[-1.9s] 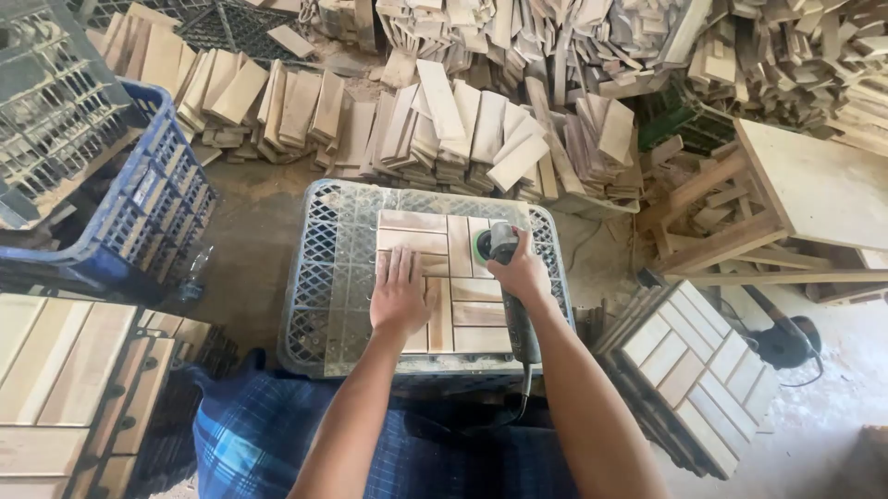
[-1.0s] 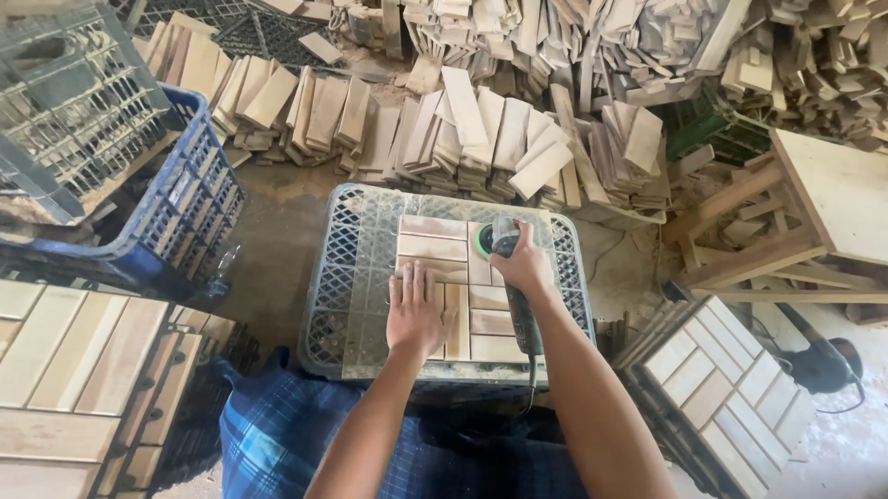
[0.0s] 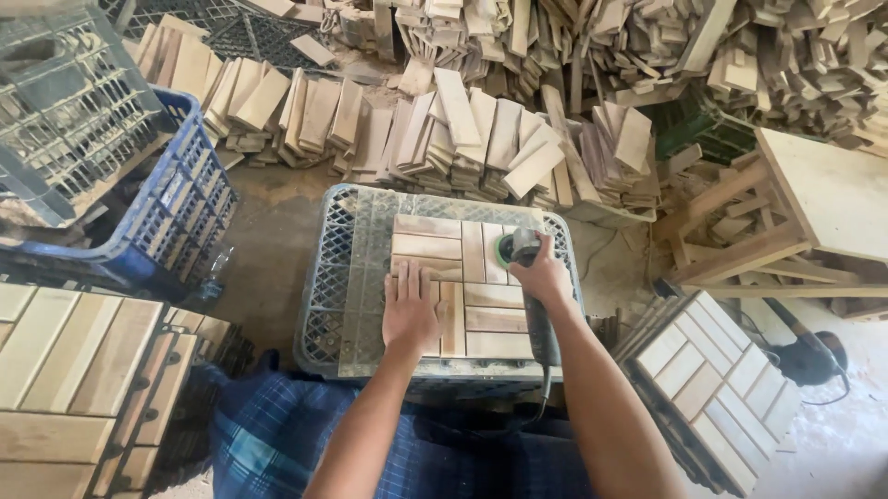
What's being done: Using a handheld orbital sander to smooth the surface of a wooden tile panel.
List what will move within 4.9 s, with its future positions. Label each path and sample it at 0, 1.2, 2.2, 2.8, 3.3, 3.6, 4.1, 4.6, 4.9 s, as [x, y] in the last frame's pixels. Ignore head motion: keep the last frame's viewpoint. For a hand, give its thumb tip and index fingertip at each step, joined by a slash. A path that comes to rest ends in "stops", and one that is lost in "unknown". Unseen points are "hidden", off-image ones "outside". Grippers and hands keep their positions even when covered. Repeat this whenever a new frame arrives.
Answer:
corded sander with green pad: [536, 295] [488, 286] [471, 282] [536, 268] [497, 296] [536, 307] [513, 321] [520, 300] [522, 280]
left hand: [446, 304]/[425, 272] [443, 303]/[425, 270] [440, 306]/[424, 271] [444, 307]/[426, 271] [442, 303]/[425, 273] [444, 302]/[427, 273] [442, 302]/[424, 270] [448, 272]/[431, 235] [442, 248]/[442, 217]
right hand: [508, 266]/[536, 237] [457, 261]/[479, 225] [442, 259]/[461, 223] [510, 239]/[541, 211] [468, 271]/[492, 232] [510, 280]/[540, 248] [486, 293]/[510, 255] [492, 270]/[520, 240] [496, 250]/[523, 221]

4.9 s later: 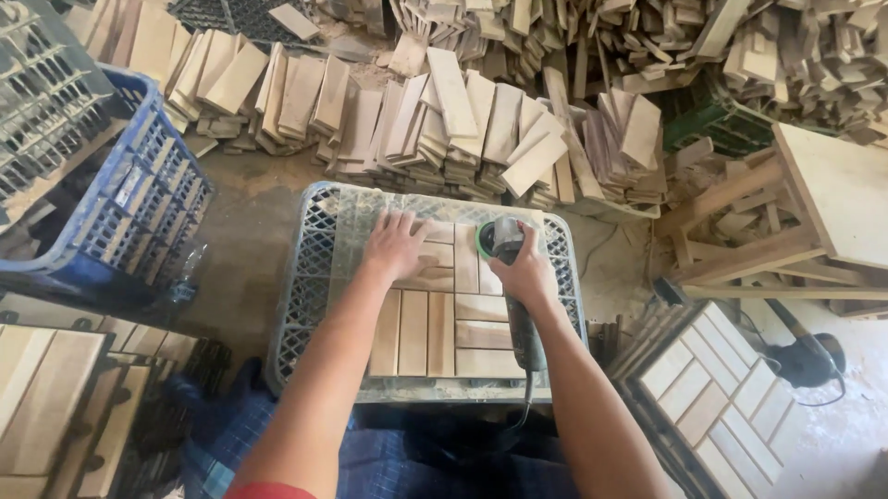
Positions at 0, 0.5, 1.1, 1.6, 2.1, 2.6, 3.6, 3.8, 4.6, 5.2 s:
corded sander with green pad: [518, 294] [524, 293] [525, 323] [535, 357] [535, 345] [539, 351] [503, 345] [502, 338] [498, 325] [539, 327]
left hand: [431, 255]/[432, 220] [419, 256]/[402, 230] [418, 317]/[373, 292] [424, 321]/[405, 281] [424, 317]/[411, 274] [428, 318]/[411, 274] stops
right hand: [490, 260]/[521, 228] [495, 262]/[527, 228] [498, 292]/[528, 255] [508, 323]/[538, 286] [508, 312]/[540, 274] [510, 315]/[542, 280] [466, 316]/[493, 273] [464, 308]/[494, 266] [463, 298]/[490, 253] [509, 291]/[542, 258]

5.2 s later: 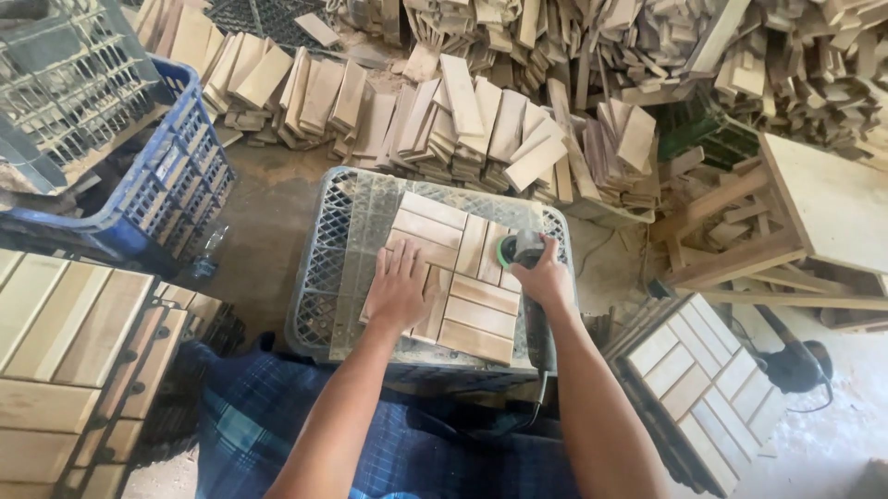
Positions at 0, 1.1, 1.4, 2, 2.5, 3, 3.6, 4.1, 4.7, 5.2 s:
corded sander with green pad: [536, 301] [533, 287] [534, 274] [503, 263] [508, 263] [509, 271] [495, 263] [551, 277] [533, 270] [532, 260]
right hand: [509, 267]/[540, 239] [507, 255]/[537, 229] [506, 244]/[538, 219] [473, 235]/[501, 204] [482, 233]/[511, 202] [477, 241]/[505, 207] [467, 234]/[493, 204] [531, 244]/[563, 222] [506, 241]/[535, 212] [505, 232]/[535, 204]

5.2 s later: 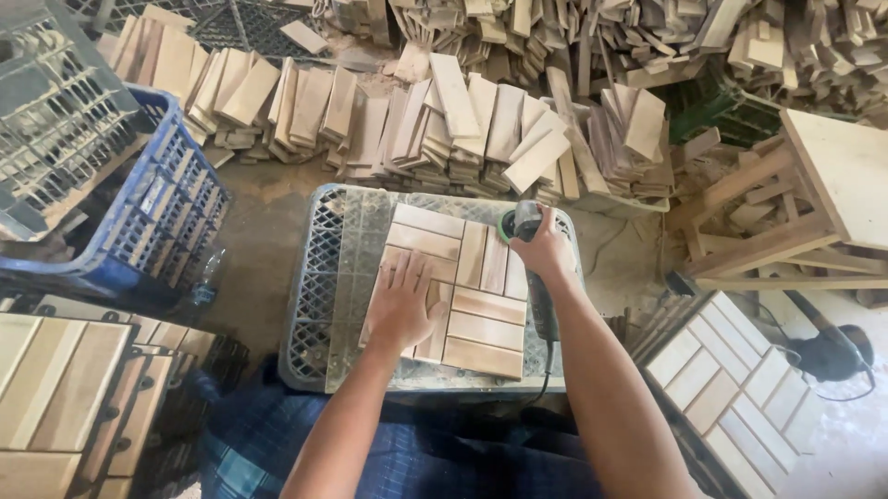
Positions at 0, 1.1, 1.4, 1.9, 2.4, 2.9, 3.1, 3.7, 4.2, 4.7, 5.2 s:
corded sander with green pad: [537, 272] [533, 277] [532, 289] [530, 307] [516, 314] [496, 299] [506, 288] [505, 266] [502, 260] [515, 269] [539, 271]
left hand: [446, 307]/[430, 265] [448, 307]/[431, 267] [449, 304]/[432, 265] [418, 303]/[416, 274] [424, 301]/[423, 276] [438, 304]/[421, 271] stops
right hand: [507, 244]/[537, 211] [506, 248]/[533, 217] [501, 260]/[529, 224] [504, 277]/[529, 240] [485, 285]/[511, 244] [461, 279]/[484, 234] [474, 260]/[498, 220] [477, 239]/[503, 204] [470, 234]/[494, 200] [485, 240]/[513, 207] [510, 238]/[543, 210]

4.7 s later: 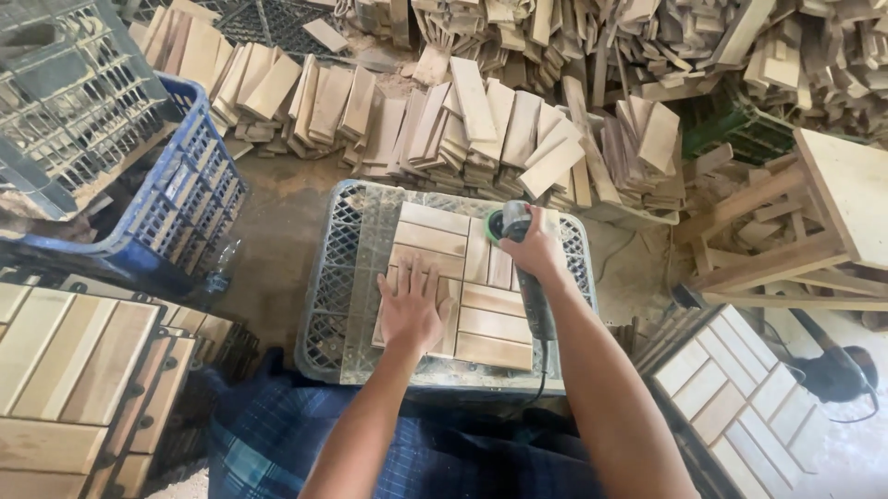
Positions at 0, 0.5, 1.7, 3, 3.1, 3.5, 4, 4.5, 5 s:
corded sander with green pad: [527, 272] [551, 275] [539, 291] [527, 259] [518, 259] [507, 269] [506, 284] [535, 311] [528, 334]
left hand: [452, 299]/[435, 269] [452, 298]/[435, 268] [451, 297]/[435, 270] [452, 298]/[435, 268] [453, 299]/[435, 269] [451, 300]/[434, 269] [447, 298]/[434, 269] [445, 295]/[435, 270] [427, 290]/[392, 262]
right hand: [499, 242]/[528, 210] [524, 241]/[557, 215] [512, 259]/[542, 227] [499, 229]/[526, 202] [492, 230]/[519, 201] [478, 243]/[501, 208] [479, 253]/[501, 217] [508, 280]/[538, 245] [501, 300]/[529, 263]

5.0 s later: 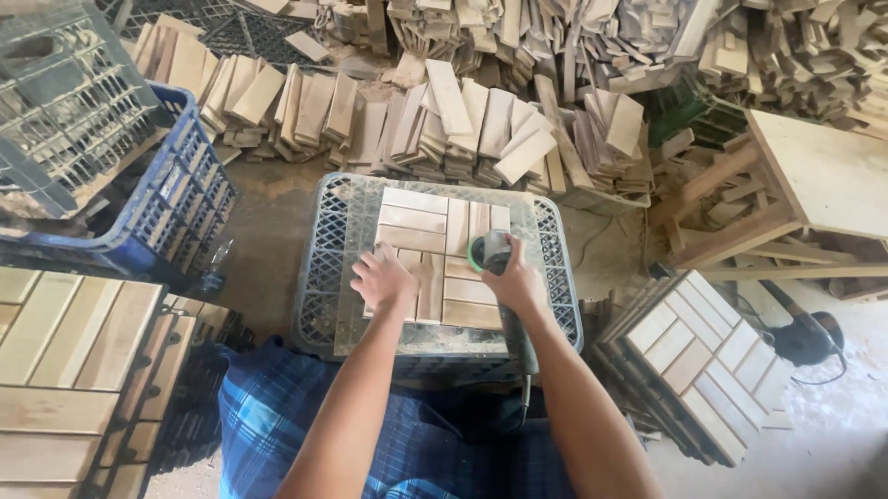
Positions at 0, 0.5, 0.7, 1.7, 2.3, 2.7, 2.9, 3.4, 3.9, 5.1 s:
corded sander with green pad: [509, 302] [513, 292] [507, 292] [527, 299] [492, 295] [528, 301] [498, 311] [517, 325] [515, 302] [516, 268]
left hand: [414, 271]/[380, 247] [391, 263]/[378, 271] [386, 242]/[368, 249] [410, 252]/[390, 224] [412, 273]/[371, 255] [410, 272]/[394, 243] stops
right hand: [482, 273]/[506, 238] [486, 262]/[511, 230] [475, 266]/[503, 231] [501, 269]/[528, 237] [462, 269]/[484, 230] [502, 271]/[527, 237] [466, 285]/[486, 245] [487, 297]/[510, 260] [485, 276]/[507, 238] [484, 241]/[509, 207]

